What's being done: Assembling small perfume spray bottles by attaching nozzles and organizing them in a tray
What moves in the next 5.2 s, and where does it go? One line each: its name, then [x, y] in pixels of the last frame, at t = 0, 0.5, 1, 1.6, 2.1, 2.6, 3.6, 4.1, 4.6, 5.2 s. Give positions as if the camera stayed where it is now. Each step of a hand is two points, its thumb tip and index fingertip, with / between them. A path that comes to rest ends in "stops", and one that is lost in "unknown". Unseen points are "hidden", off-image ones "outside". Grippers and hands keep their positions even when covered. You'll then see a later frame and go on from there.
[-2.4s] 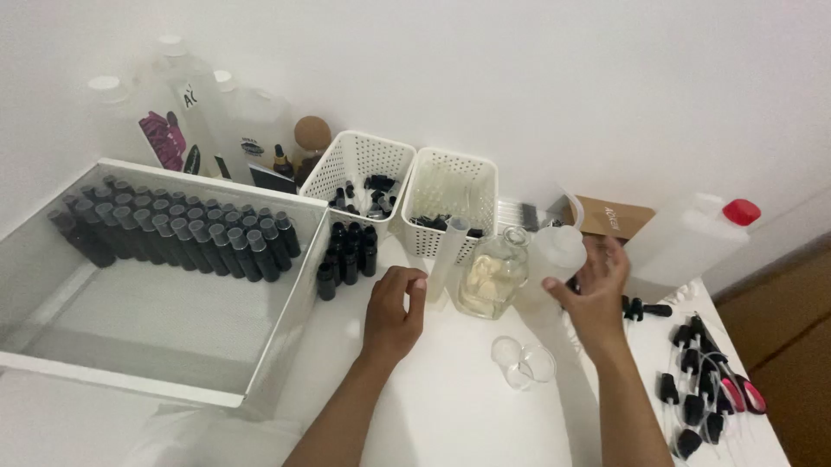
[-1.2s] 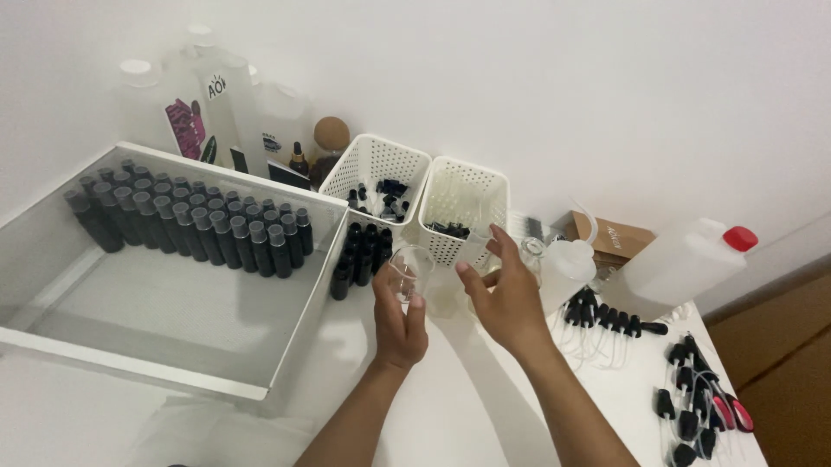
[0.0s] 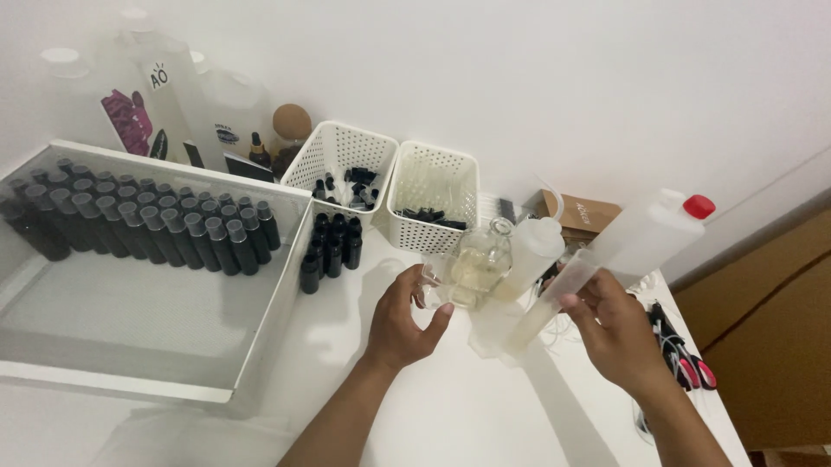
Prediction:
translucent plastic graduated cylinder: [548, 305] [528, 271] [517, 274] [517, 271] [516, 269] [516, 268] [514, 262] [513, 260] stops
right hand: [567, 296]/[560, 279] [534, 288]/[532, 246] [514, 290]/[510, 261] [517, 282]/[505, 259] [516, 280]/[502, 256] [518, 278]/[502, 252] [520, 272]/[502, 247] [521, 270]/[505, 247] [518, 268]/[505, 244] [521, 264]/[506, 240]

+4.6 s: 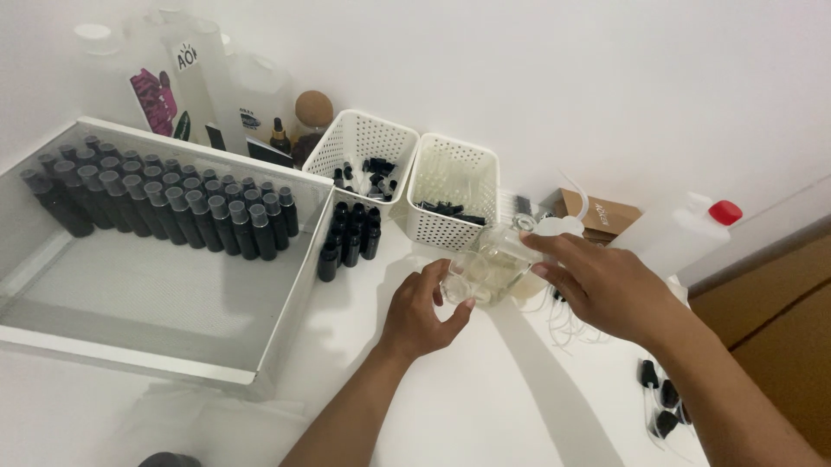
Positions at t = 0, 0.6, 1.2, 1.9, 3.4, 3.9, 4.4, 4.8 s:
small clear glass beaker: [458, 280] [459, 281] [458, 282] [458, 282] [416, 258] [442, 272] [511, 247] [511, 253]
translucent plastic graduated cylinder: [535, 256] [536, 251] [538, 239] [528, 241] [455, 232] [458, 225] stops
small black perfume bottle: [327, 263] [327, 263] [327, 263] [327, 263] [327, 263] [327, 263] [353, 261] [376, 260]
left hand: [467, 304]/[450, 265] [468, 305]/[451, 267] [467, 306]/[451, 269] [467, 305]/[451, 269] [430, 277]/[406, 246] [453, 292]/[439, 260] [368, 248]/[349, 231] [333, 265]/[319, 258]
right hand: [541, 266]/[528, 241] [544, 261]/[529, 236] [553, 258]/[535, 223] [542, 260]/[521, 226] [458, 225]/[474, 210] [445, 288]/[464, 245] [495, 268]/[522, 232] [504, 279]/[522, 241]

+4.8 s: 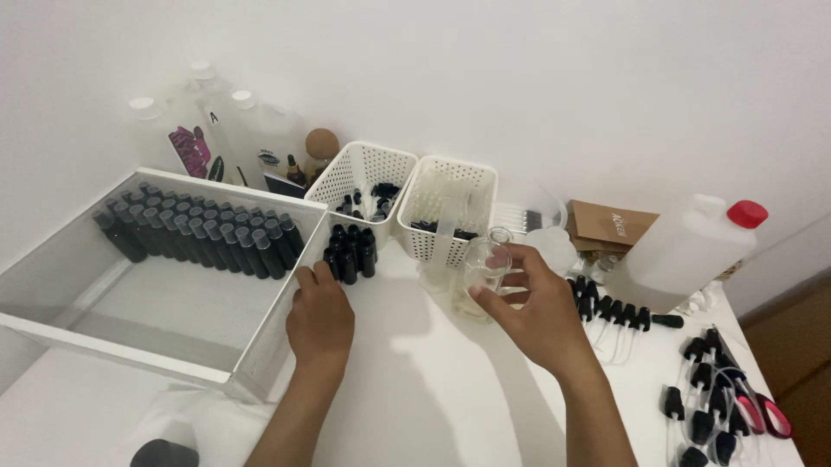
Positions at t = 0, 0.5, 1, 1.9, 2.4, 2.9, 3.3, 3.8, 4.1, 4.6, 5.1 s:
small clear glass beaker: [484, 267] [486, 267] [504, 261] [523, 210] [495, 202] [476, 197] [474, 191] [468, 189] stops
small black perfume bottle: [361, 277] [384, 274] [390, 228] [431, 225] [442, 229] [436, 226] stops
left hand: [332, 284]/[319, 277] [378, 264]/[372, 250] [388, 214]/[379, 194] [437, 241]/[435, 211] [449, 244]/[448, 211] [440, 241]/[437, 208] stops
right hand: [475, 293]/[498, 255] [475, 293]/[494, 248] [493, 283]/[508, 246] [517, 232]/[533, 179] [494, 226]/[504, 168] [483, 220]/[481, 165] [480, 214]/[478, 161] [480, 209]/[471, 158] stops

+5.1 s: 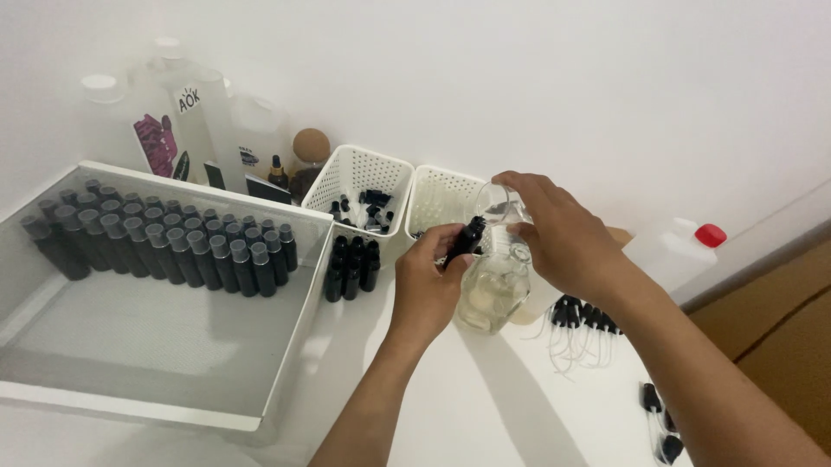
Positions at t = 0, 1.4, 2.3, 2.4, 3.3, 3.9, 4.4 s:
small clear glass beaker: [500, 208] [500, 208] [500, 206] [500, 205] [492, 203] [483, 203] [578, 276]
left hand: [468, 258]/[462, 227] [471, 259]/[465, 229] [469, 259]/[463, 227] [468, 258]/[464, 227] [462, 256]/[458, 225] [455, 256]/[456, 225] [453, 248]/[448, 219]
right hand: [517, 227]/[502, 179] [518, 226]/[501, 181] [520, 226]/[496, 182] [519, 225]/[495, 183] [516, 222]/[481, 183] [528, 216]/[463, 195] [557, 304]/[569, 259]

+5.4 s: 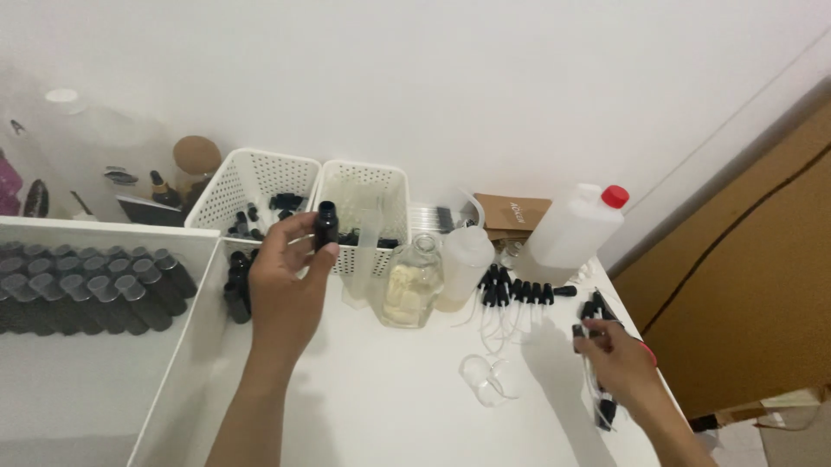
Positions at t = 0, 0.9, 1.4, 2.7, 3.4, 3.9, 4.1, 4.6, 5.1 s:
small black perfume bottle: [326, 227] [353, 243] [333, 248] [315, 255] [301, 285] [304, 244] [306, 240] [373, 215] [423, 201]
black spray nozzle with dip tube: [579, 337] [405, 222] [348, 227] [280, 212] [243, 239] [272, 204] [270, 200] [356, 158] [412, 146]
left hand: [330, 247]/[315, 218] [354, 256]/[361, 224] [355, 255]/[339, 219] [298, 227]/[329, 235] [308, 276]/[334, 284] [329, 255]/[321, 227] [327, 246]/[314, 217] [250, 217]/[261, 199] [292, 222]/[293, 226]
right hand: [581, 339]/[583, 326] [409, 234]/[416, 211] [342, 203]/[382, 246] [304, 219]/[296, 205] [287, 243]/[269, 278] [268, 205]/[269, 227] [282, 208]/[274, 218] [383, 229]/[401, 218] [434, 227]/[419, 206]

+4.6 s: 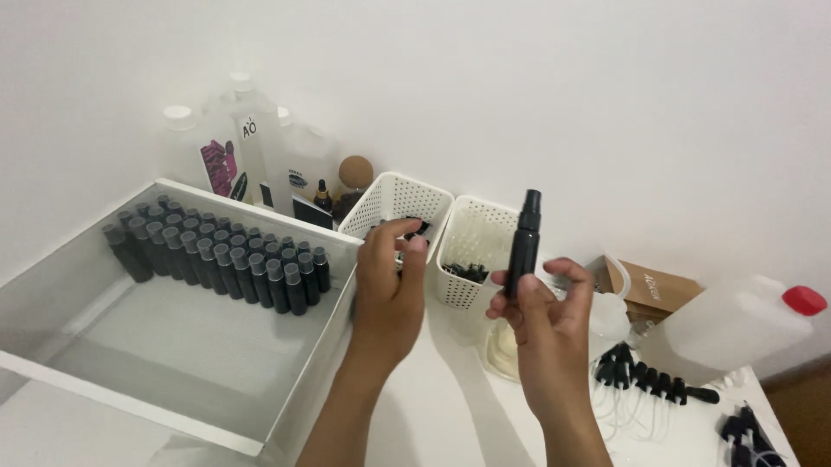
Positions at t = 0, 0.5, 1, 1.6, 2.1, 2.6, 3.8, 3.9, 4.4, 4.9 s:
small black perfume bottle: [521, 263] [594, 265] [576, 264] [510, 280] [498, 279] [497, 267] [154, 270] [155, 268] [145, 271] [131, 275]
black spray nozzle with dip tube: [531, 210] [581, 208] [554, 207] [485, 229] [475, 223] [480, 238] hidden hidden hidden hidden
small clear plastic cap: hidden hidden hidden [500, 222] [498, 226] [499, 239] hidden hidden hidden [116, 249]
left hand: [416, 243]/[421, 228] [417, 246]/[416, 249] [406, 246]/[411, 239] [485, 211]/[491, 202] [472, 187]/[496, 242] [484, 213]/[505, 229] [133, 258]/[130, 244] [130, 255]/[126, 238] [178, 226]/[161, 220] [482, 331]/[467, 301]
right hand: [529, 280]/[548, 273] [589, 291]/[571, 265] [566, 290]/[550, 260] [507, 298]/[491, 278] [485, 298]/[513, 293] [478, 304]/[515, 287] [530, 296]/[527, 277] [530, 297]/[528, 277] [579, 292]/[575, 274] [566, 328]/[582, 293]

